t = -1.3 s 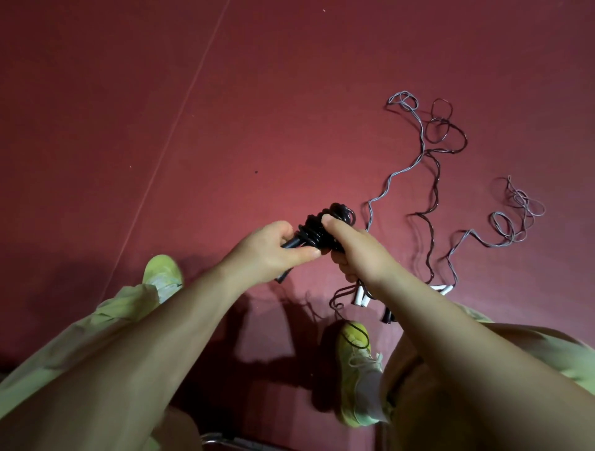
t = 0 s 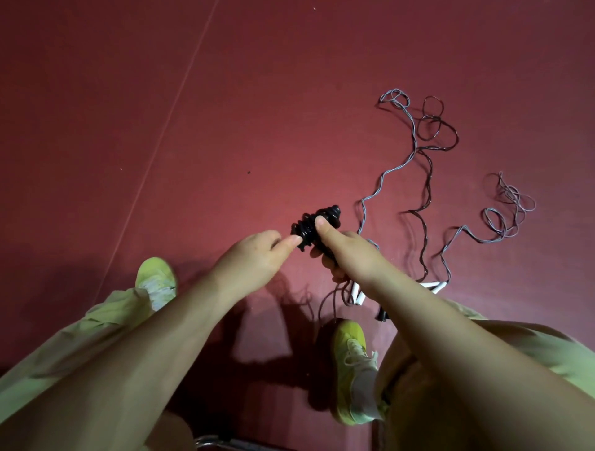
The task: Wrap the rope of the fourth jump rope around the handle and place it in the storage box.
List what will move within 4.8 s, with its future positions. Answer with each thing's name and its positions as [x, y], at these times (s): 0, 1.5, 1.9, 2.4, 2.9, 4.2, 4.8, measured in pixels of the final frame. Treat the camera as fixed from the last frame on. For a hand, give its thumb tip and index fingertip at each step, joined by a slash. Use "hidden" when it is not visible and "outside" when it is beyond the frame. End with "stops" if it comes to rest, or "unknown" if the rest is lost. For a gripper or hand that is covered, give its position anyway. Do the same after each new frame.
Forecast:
left hand: [295, 232]/[278, 256] [290, 221]/[290, 269] [294, 227]/[277, 260] [306, 244]/[273, 248] [283, 213]/[319, 274] [304, 225]/[308, 263] [303, 230]/[297, 261]
right hand: [315, 214]/[311, 255] [311, 233]/[321, 264] [310, 234]/[310, 256] [307, 223]/[311, 252] [317, 227]/[340, 252] [310, 223]/[316, 247] [319, 220]/[318, 251]

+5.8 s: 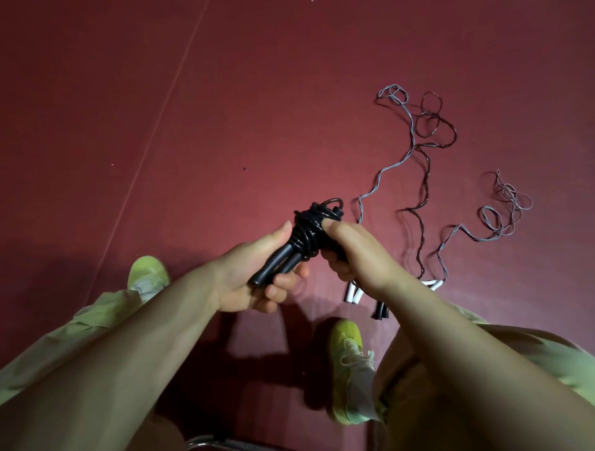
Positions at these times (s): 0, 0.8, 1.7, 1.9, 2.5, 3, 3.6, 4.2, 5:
black jump rope: [303, 238] [296, 229] [292, 244] [301, 247] [301, 241] [295, 248] [290, 259] [292, 250] [279, 238]
left hand: [291, 220]/[308, 275] [300, 238]/[275, 253] [281, 213]/[297, 273] [297, 226]/[300, 275] [307, 245]/[300, 262] [312, 262]/[292, 257] [293, 229]/[299, 277] [298, 236]/[310, 245] [286, 217]/[290, 219]
right hand: [321, 223]/[326, 246] [311, 224]/[312, 257] [309, 226]/[320, 261] [317, 222]/[318, 259] [312, 227]/[309, 258] [305, 231]/[312, 258] [307, 243]/[312, 271] [311, 254]/[320, 262] [315, 247]/[315, 237]

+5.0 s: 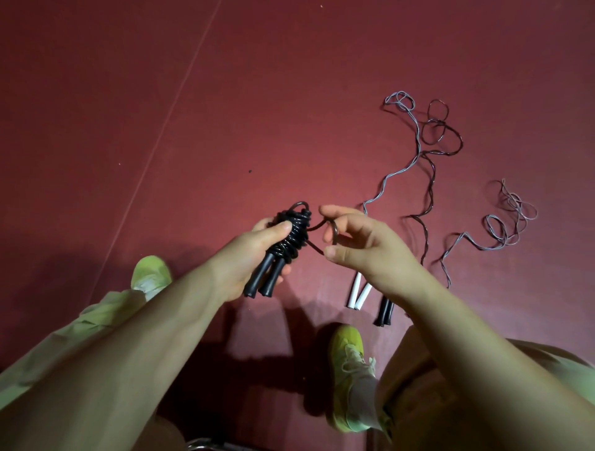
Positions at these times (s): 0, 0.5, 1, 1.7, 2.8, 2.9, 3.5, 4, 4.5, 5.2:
black jump rope: [285, 244] [296, 256] [302, 244] [291, 239] [291, 246] [292, 245] [286, 247] [297, 250] [493, 296] outside
left hand: [293, 223]/[297, 224] [296, 225]/[320, 257] [319, 233]/[321, 245] [298, 217]/[314, 221] [289, 210]/[313, 207] [292, 213]/[315, 211] [290, 209]/[316, 228] [301, 211]/[328, 234] [516, 260]/[508, 267] outside/[547, 447]
right hand: [322, 253]/[322, 243] [325, 229]/[340, 212] [338, 197]/[345, 194] [311, 211]/[313, 197] [321, 236]/[332, 225] [320, 233]/[333, 226] [312, 226]/[314, 209] [324, 217]/[324, 220] [552, 232]/[562, 264] outside

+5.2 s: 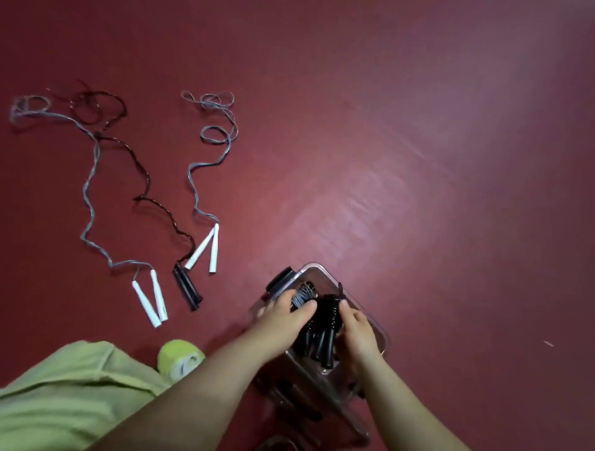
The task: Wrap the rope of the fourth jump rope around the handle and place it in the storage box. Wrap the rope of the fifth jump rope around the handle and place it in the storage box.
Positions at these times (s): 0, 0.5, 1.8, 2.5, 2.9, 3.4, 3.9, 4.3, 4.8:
gray jump rope with white handles: [152, 296] [152, 296] [149, 300] outside outside outside outside outside outside
left hand: [316, 297]/[297, 286] [283, 296]/[275, 297] [72, 324]/[95, 329] outside outside outside outside outside unknown
right hand: [338, 299]/[333, 314] [327, 306]/[334, 320] [137, 301]/[149, 298] outside outside outside outside outside outside

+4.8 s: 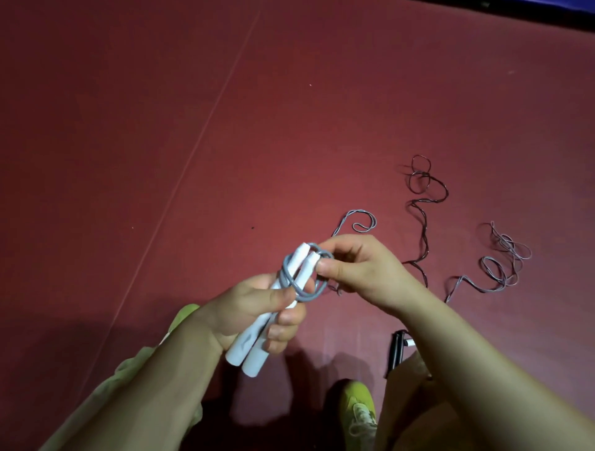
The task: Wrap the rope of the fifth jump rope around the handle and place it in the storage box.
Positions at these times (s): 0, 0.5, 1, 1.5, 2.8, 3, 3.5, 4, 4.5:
gray jump rope with white handles: [288, 293] [275, 288] [264, 284] [305, 336] [278, 288] [288, 282] [289, 277] stops
left hand: [300, 295]/[313, 293] [301, 264]/[302, 276] [281, 274]/[278, 285] [332, 342]/[323, 345] [293, 294]/[302, 291] [298, 292]/[313, 308] [299, 291]/[279, 299] [302, 280]/[292, 297] [296, 294]/[265, 292]
right hand: [311, 265]/[309, 265] [297, 251]/[332, 284] [303, 290]/[307, 294] [299, 283]/[318, 291] [300, 247]/[301, 274] [310, 238]/[311, 270] [300, 254]/[312, 288] [307, 246]/[306, 280] [298, 252]/[311, 280]

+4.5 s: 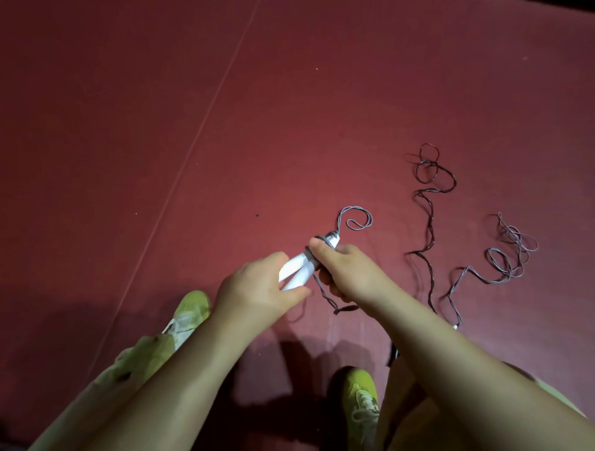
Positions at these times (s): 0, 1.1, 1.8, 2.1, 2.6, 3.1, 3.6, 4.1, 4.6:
gray jump rope with white handles: [303, 266] [301, 260] [305, 264] [301, 261] [292, 248] [301, 258] [302, 262] [301, 244] [299, 258]
left hand: [307, 282]/[275, 279] [300, 268]/[291, 250] [289, 248]/[319, 309] [291, 249]/[299, 291] [288, 255]/[267, 271] [301, 279]/[289, 259] [292, 246]/[300, 297] [283, 248]/[275, 276] [300, 267]/[275, 264]
right hand: [308, 240]/[321, 268] [314, 226]/[311, 274] [326, 242]/[329, 258] [317, 240]/[314, 264] [310, 235]/[310, 272] [314, 239]/[317, 267] [309, 243]/[316, 262] [314, 235]/[325, 271] [311, 234]/[329, 276]

